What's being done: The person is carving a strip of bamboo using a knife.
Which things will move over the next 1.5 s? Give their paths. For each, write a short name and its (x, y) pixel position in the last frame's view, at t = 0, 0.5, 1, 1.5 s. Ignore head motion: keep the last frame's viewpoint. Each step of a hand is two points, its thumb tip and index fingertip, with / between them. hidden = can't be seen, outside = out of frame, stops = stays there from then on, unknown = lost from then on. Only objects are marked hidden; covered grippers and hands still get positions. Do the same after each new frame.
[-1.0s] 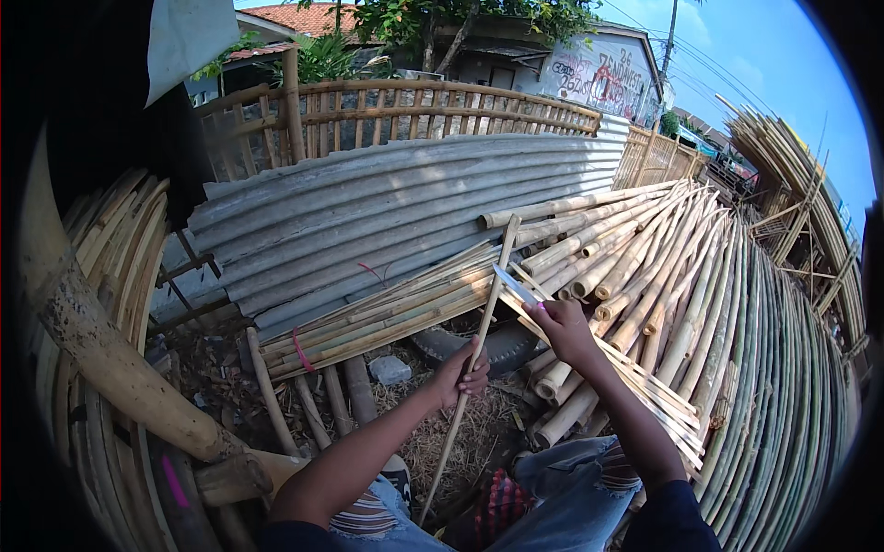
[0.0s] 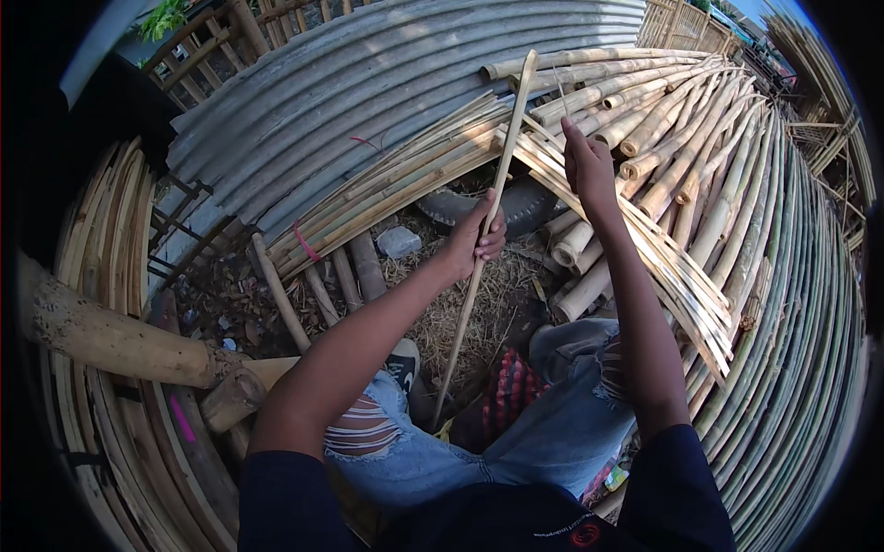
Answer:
long thin bamboo strip: (483, 240) (438, 256) (437, 229) (459, 251)
knife with steel blade: (566, 113) (582, 140) (573, 133) (545, 148)
left hand: (485, 189)/(489, 228) (437, 164)/(444, 201) (392, 45)/(405, 80) (455, 198)/(462, 233)
right hand: (566, 121)/(577, 169) (579, 148)/(599, 190) (574, 146)/(595, 184) (546, 162)/(572, 195)

